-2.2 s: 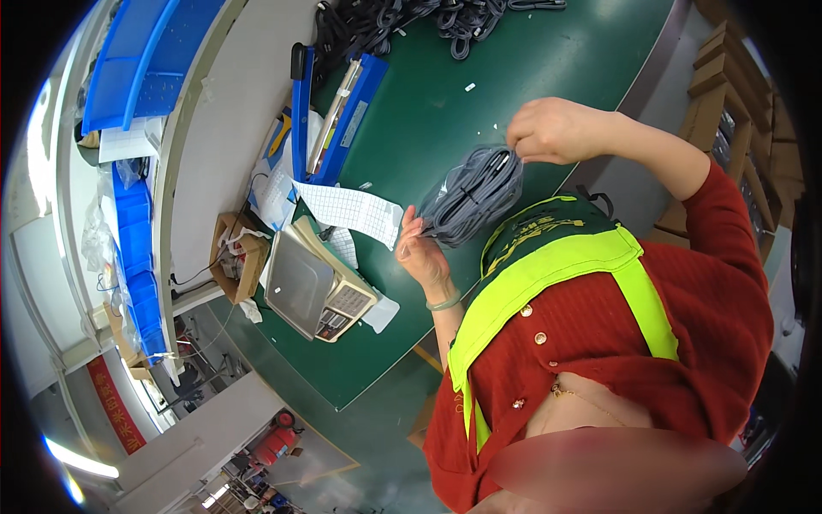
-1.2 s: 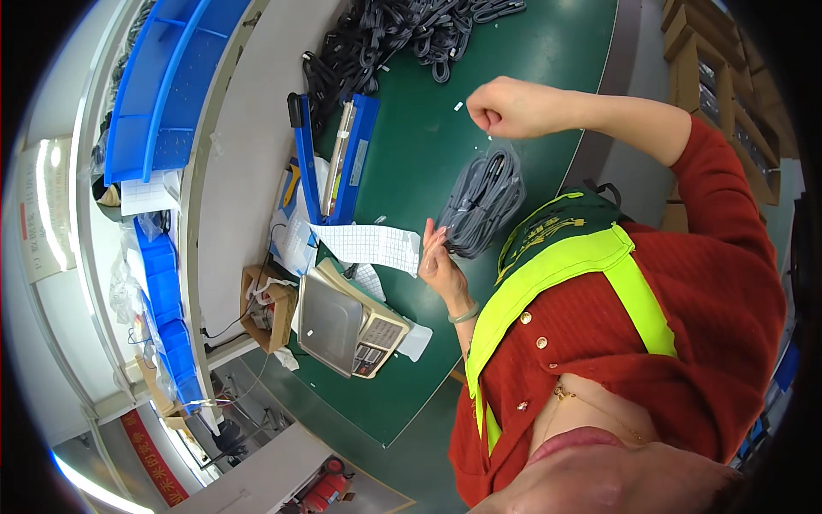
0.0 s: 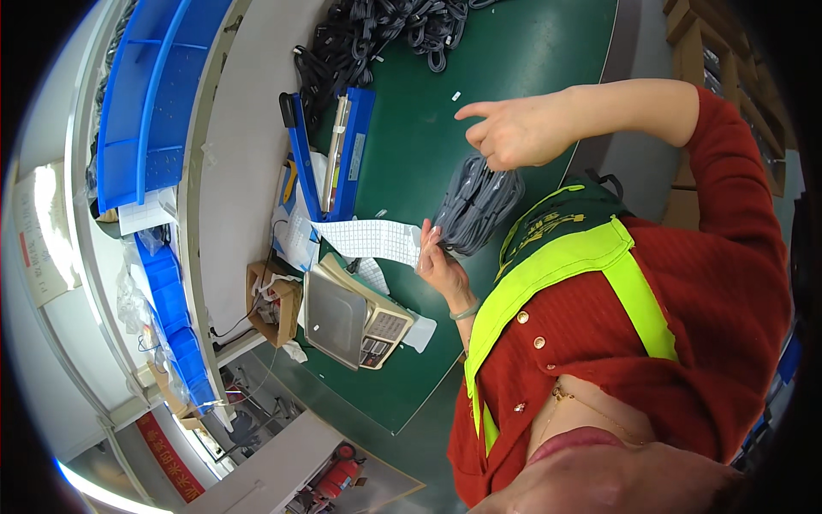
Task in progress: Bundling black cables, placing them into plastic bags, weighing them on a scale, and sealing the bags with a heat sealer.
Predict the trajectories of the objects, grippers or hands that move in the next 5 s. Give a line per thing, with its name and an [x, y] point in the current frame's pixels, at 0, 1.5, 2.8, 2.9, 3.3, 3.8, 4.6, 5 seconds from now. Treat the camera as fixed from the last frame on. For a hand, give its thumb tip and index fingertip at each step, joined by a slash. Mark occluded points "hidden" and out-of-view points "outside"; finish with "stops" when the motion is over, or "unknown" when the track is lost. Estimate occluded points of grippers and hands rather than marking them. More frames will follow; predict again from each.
clear bag full of cables: [480, 206] [470, 188] [397, 156] stops
left hand: [436, 242]/[444, 239] [429, 225]/[439, 213] [337, 183]/[347, 175] [337, 185]/[347, 177] [337, 189]/[344, 179] stops
right hand: [517, 159]/[515, 157] [512, 146]/[482, 116] [345, 109]/[355, 117] [344, 111]/[354, 118] [342, 111]/[352, 118] [340, 108]/[350, 109] [312, 101]/[316, 97] [326, 96]/[326, 96]

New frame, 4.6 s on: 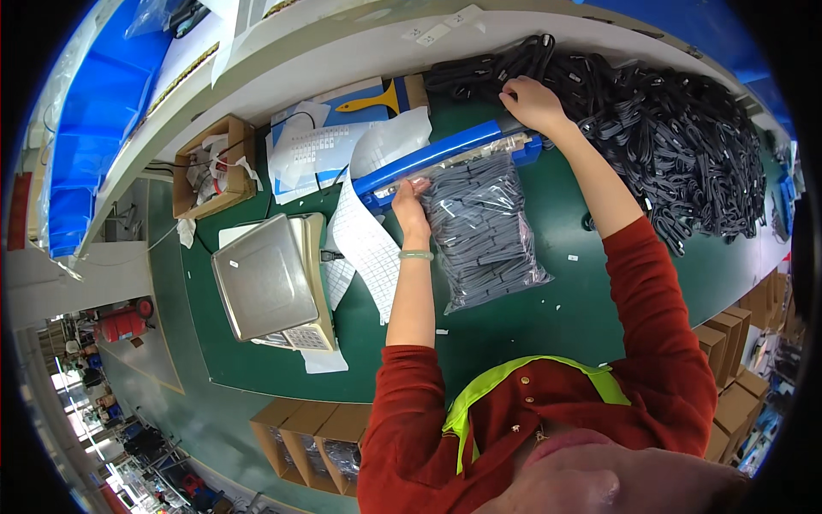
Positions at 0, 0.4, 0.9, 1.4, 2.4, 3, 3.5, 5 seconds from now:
clear bag full of cables: [484, 231] [486, 233] [482, 230] [481, 230] [504, 312] [499, 329] stops
white label sheet: [365, 244] [365, 244] [365, 244] [365, 244] [365, 244] [381, 240] [382, 246] [362, 252]
left hand: [403, 185]/[421, 182] [404, 186]/[421, 182] [406, 186]/[422, 181] [406, 187]/[421, 182] [430, 254]/[433, 246] [391, 312]/[383, 316] [410, 318]/[413, 312] [383, 336]/[378, 329]
right hand: [507, 98]/[511, 97] [513, 105]/[509, 102] [515, 112]/[509, 110] [513, 111]/[508, 108] [548, 291]/[538, 292] [464, 328]/[457, 307] [421, 296]/[424, 294] [381, 333]/[382, 333]

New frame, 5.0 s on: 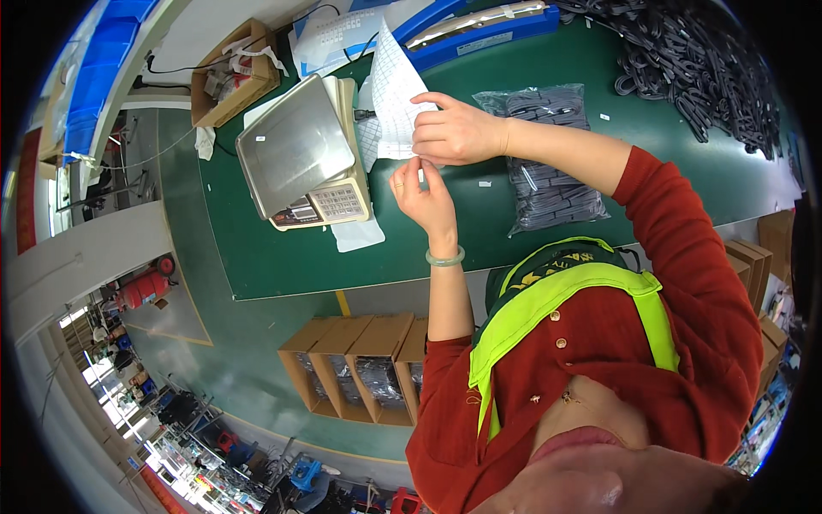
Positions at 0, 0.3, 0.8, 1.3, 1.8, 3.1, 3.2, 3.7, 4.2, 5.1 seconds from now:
clear bag full of cables: [548, 161] [548, 161] [548, 160] [549, 158] [545, 155] [691, 175] [696, 168] stops
white label sheet: [398, 96] [398, 94] [417, 126] stops
left hand: [427, 165]/[421, 157] [428, 167]/[421, 159] [422, 213]/[411, 208] [483, 192]/[476, 178] [483, 202]/[478, 190] [665, 172]/[665, 176] [675, 165]/[673, 168] [612, 151]/[605, 144] [671, 124]/[661, 110] [741, 129]/[738, 120]
right hand: [427, 150]/[429, 148] [428, 146]/[429, 144] [563, 140]/[565, 135] [574, 170]/[576, 163] [562, 173]/[569, 161] [716, 178]/[699, 176] [718, 173]/[702, 170] [734, 139]/[739, 137] unknown

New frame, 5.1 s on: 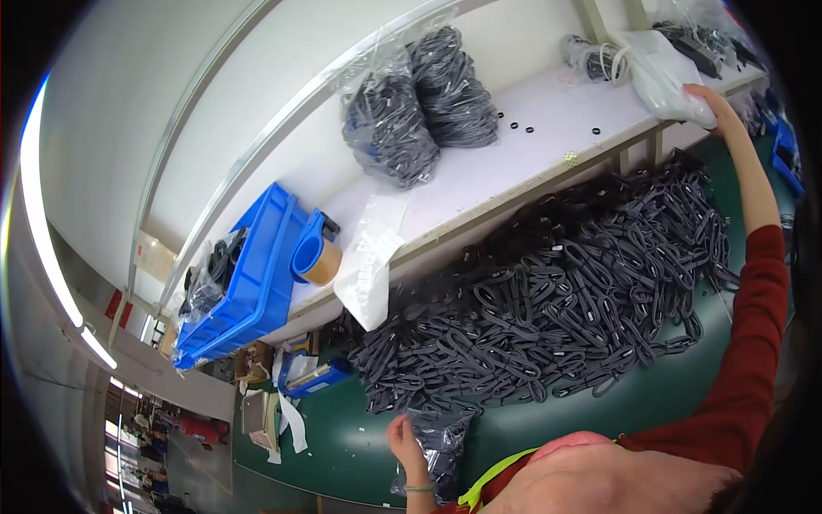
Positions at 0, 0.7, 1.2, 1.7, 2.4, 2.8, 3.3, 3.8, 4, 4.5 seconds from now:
stack of empty plastic bags: [665, 77] [643, 115] [696, 139] [430, 351] [367, 243] [338, 250] [303, 287] [287, 349] [287, 349] hidden
single clear plastic bag: hidden hidden hidden hidden [387, 182] [374, 180] [419, 160] [399, 412] [387, 443] outside
left hand: [405, 423]/[404, 415] [444, 392]/[446, 385] [422, 410]/[424, 401] [297, 299]/[401, 209] [367, 233]/[345, 214] [408, 280]/[398, 251] [403, 314]/[372, 294] [442, 475]/[377, 462] [388, 475]/[373, 472] [365, 456]/[386, 434]
right hand: [686, 85]/[678, 93] [678, 104]/[666, 97] [711, 130]/[692, 135] [535, 202]/[524, 198] [398, 175]/[406, 175] [351, 136]/[369, 135] [462, 41]/[455, 33] [395, 395]/[391, 359] [392, 433]/[387, 418] [373, 513]/outside

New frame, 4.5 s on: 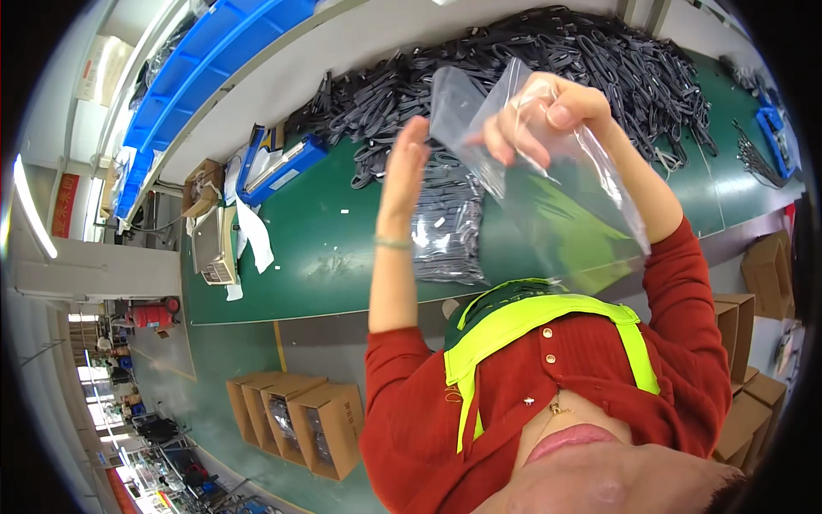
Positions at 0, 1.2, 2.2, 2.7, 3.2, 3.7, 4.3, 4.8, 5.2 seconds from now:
single clear plastic bag: [546, 180] [411, 204] [359, 237] [342, 244] [324, 236] [317, 255] [328, 245] stops
bunch of coiled black cables: hidden hidden hidden hidden hidden [383, 120] [388, 126] [383, 93] [380, 103]
left hand: [425, 155]/[444, 134] [333, 221]/[336, 234] [323, 245]/[323, 249] [306, 252]/[308, 247] [278, 257]/[277, 253] [291, 274]/[291, 268] [302, 267]/[303, 260] [302, 274]/[303, 267] unknown
right hand: [558, 118]/[565, 142] [459, 127]/[461, 117] [414, 228]/[409, 217] [363, 221]/[364, 215] [357, 242]/[354, 227] [393, 108]/[384, 100] [401, 125]/[392, 121] [397, 88]/[391, 79] [394, 104]/[391, 97]

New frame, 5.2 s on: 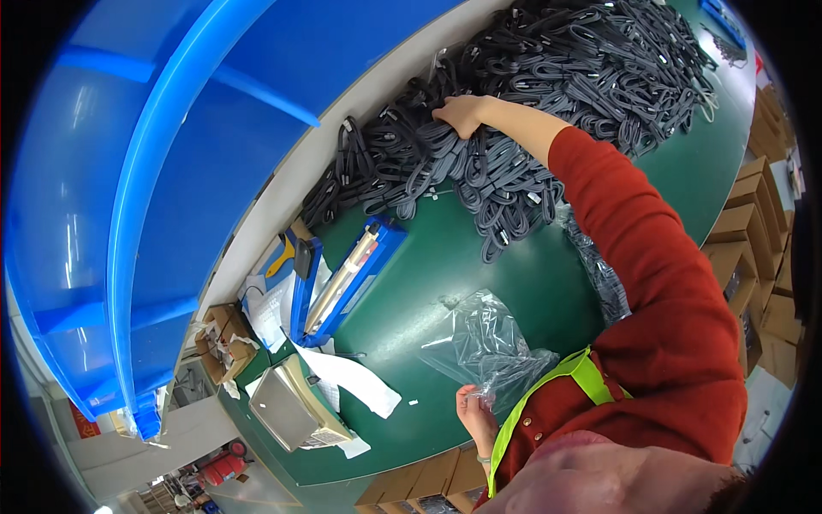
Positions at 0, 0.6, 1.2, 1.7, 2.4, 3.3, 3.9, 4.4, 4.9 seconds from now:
single clear plastic bag: [482, 349] [483, 349] [482, 364] [481, 363] [507, 388] [504, 368] [505, 368] [506, 367] [499, 373]
bunch of coiled black cables: [444, 136] [437, 158] [514, 339] [546, 350] [513, 370] [502, 354] [501, 350] [501, 351] [495, 360]
bunch of coiled black cables: hidden hidden hidden hidden hidden [452, 162] [420, 173] [418, 215] [434, 208]
right hand: [466, 131]/[450, 123] [459, 146]/[447, 140] [548, 349]/[522, 329] [535, 347]/[529, 350] [508, 409]/[500, 403] [471, 153]/[459, 150] [428, 161]/[414, 157] [437, 197]/[426, 195] [448, 191]/[438, 189]

